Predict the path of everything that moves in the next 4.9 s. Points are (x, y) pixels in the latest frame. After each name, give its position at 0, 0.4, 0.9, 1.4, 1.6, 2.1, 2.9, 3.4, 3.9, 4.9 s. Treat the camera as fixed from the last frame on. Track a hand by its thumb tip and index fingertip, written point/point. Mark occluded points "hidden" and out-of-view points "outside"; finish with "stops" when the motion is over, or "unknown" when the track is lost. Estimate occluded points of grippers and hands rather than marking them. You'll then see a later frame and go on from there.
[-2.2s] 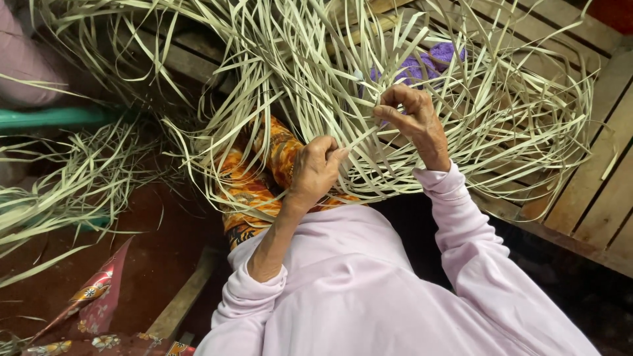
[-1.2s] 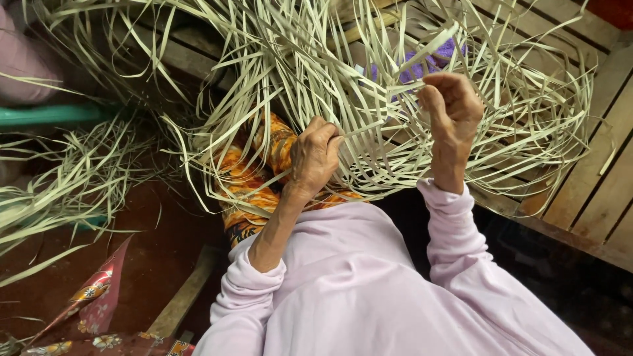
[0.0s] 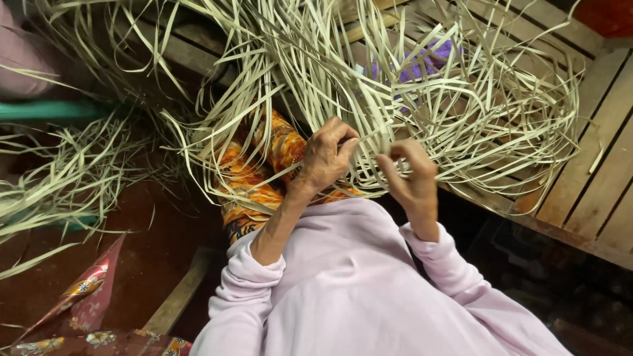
partly woven palm-leaf basket with long loose strips: (368, 143) (371, 141) (369, 134) (374, 134) (375, 132) (374, 132) (376, 132) (380, 132) stops
left hand: (357, 139)/(357, 139) (367, 145)/(363, 150) (360, 141)/(361, 142) (365, 136)/(361, 138) (367, 135)/(361, 140) (373, 138)/(364, 143) (372, 134)/(370, 136) (378, 140)/(371, 142) (375, 131)/(375, 133) (386, 137)/(380, 135)
right hand: (378, 156)/(383, 156) (366, 141)/(365, 149) (364, 133)/(372, 134) (389, 155)/(385, 156) (370, 155)/(377, 157) (380, 131)/(376, 132) (379, 150)/(388, 153) (382, 139)/(378, 136) (379, 141)/(390, 138) (390, 136)/(377, 127)

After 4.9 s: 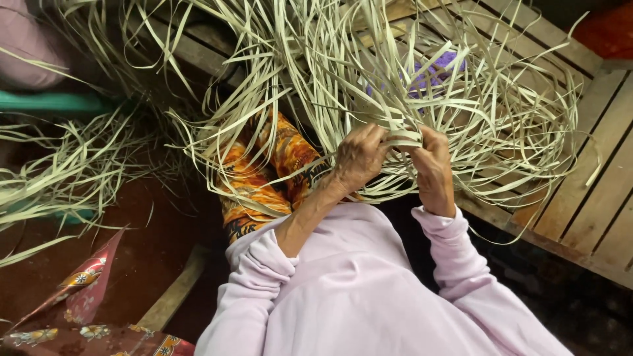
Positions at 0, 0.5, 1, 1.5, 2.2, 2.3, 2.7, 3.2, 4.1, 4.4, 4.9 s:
partly woven palm-leaf basket with long loose strips: (390, 134) (391, 132) (394, 132) (399, 129) (397, 122) (399, 121) (402, 125) (395, 126) (390, 123) stops
left hand: (392, 143)/(386, 141) (385, 140)/(390, 137) (389, 140)/(391, 135) (396, 138)/(396, 137) (400, 136)/(397, 142) (407, 135)/(401, 142) (414, 140)/(404, 146) (405, 140)/(407, 146) (414, 136)/(411, 123) (414, 139)/(412, 131) (414, 135)/(403, 140)
right hand: (398, 141)/(385, 132) (398, 137)/(398, 134) (397, 148)/(397, 154) (415, 136)/(411, 137) (411, 119)/(405, 124) (419, 115)/(410, 114) (415, 136)/(413, 119) (562, 132)/(555, 143) (421, 146)/(426, 149) (422, 129)/(419, 131) (486, 180)/(474, 179)

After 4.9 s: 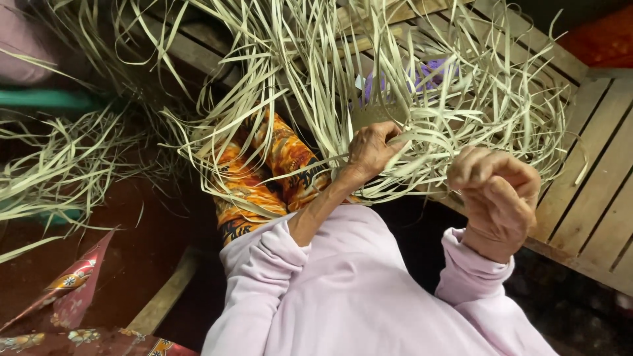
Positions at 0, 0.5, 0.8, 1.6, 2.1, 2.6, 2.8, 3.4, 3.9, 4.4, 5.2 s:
partly woven palm-leaf basket with long loose strips: (384, 125) (382, 126) (373, 134) (373, 136) (384, 135) (372, 139) (370, 137) (367, 138) stops
left hand: (410, 138)/(399, 142) (404, 145)/(401, 142) (353, 116)/(370, 120) (379, 161)/(365, 89) (404, 129)/(407, 120) (396, 34)/(391, 39) (396, 68)/(349, 29) (343, 150)/(347, 146) (359, 145)/(349, 144) (351, 142)/(350, 147) (350, 143)/(350, 148)
right hand: (485, 183)/(472, 182) (408, 167)/(407, 151) (423, 227)/(416, 225) (392, 160)/(385, 140) (396, 152)/(411, 131) (402, 166)/(398, 156) (394, 162)/(397, 151) (387, 144)/(384, 145) (386, 136)/(383, 136) (396, 143)/(392, 147) (395, 151)/(389, 149)

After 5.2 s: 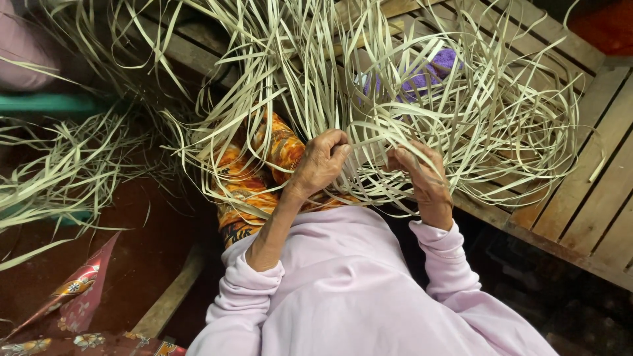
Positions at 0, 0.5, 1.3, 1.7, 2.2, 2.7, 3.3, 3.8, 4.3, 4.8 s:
partly woven palm-leaf basket with long loose strips: (369, 143) (370, 141) (370, 136) (373, 136) (373, 136) (377, 134) stops
left hand: (349, 145)/(349, 150) (342, 144)/(345, 150) (356, 148)/(360, 150) (365, 149)/(366, 150) (365, 148)/(365, 152) (375, 154)/(370, 159) (378, 146)/(378, 153) (379, 154)/(380, 155) (389, 158)/(384, 162) (384, 154)/(389, 159)
right hand: (396, 152)/(390, 150) (406, 146)/(408, 138) (362, 151)/(356, 146) (366, 166)/(360, 164) (374, 171)/(371, 171) (396, 142)/(393, 141) (382, 160)/(382, 159) (382, 178)/(384, 177) (399, 152)/(397, 150) (390, 159)/(393, 158)

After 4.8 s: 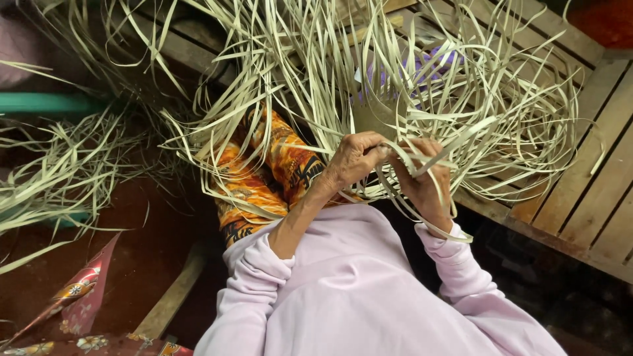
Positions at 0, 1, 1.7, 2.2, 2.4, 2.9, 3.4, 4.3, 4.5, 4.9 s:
partly woven palm-leaf basket with long loose strips: (380, 132) (381, 129) (383, 128) (382, 128) (386, 127) (384, 127) (384, 126) (391, 126) stops
left hand: (385, 151)/(390, 155) (396, 152)/(391, 156) (396, 148)/(397, 144) (400, 148)/(395, 150) (402, 148)/(396, 151) (398, 147)/(396, 153) (403, 146)/(406, 148) (412, 145)/(402, 153) (408, 146)/(399, 153) (410, 146)/(406, 150)
right hand: (391, 156)/(394, 155) (410, 151)/(406, 156) (399, 159)/(402, 156) (413, 159)/(409, 157) (407, 141)/(409, 131) (419, 136)/(420, 126) (411, 148)/(413, 147) (418, 135)/(420, 128) (432, 153)/(445, 133) (447, 219)/(437, 212)

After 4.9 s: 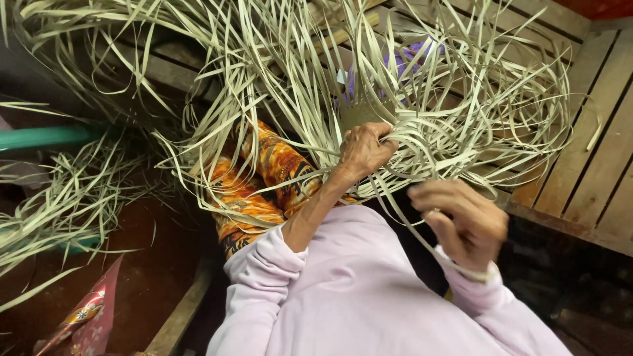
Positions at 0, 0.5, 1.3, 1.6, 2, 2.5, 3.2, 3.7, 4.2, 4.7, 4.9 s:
partly woven palm-leaf basket with long loose strips: (371, 125) (367, 125) (366, 125) (365, 125) (354, 136) (354, 140) (349, 147) (348, 146) (348, 147) (357, 143) (359, 141)
left hand: (391, 143)/(389, 148) (392, 145)/(385, 148) (396, 146)/(391, 152) (391, 150)/(387, 146) (354, 146)/(344, 132) (324, 144)/(326, 140) (169, 167)/(131, 181) (320, 159)/(320, 155) (322, 163)/(313, 171) (362, 136)/(368, 144) (377, 141)/(376, 145)
right hand: (423, 215)/(415, 209) (434, 133)/(449, 150) (405, 135)/(404, 140) (376, 164)/(375, 157) (372, 194)/(371, 143) (359, 189)/(363, 142) (362, 165)/(378, 139) (364, 192)/(365, 179) (322, 175)/(319, 163) (322, 184)/(324, 169) (337, 185)/(329, 168)

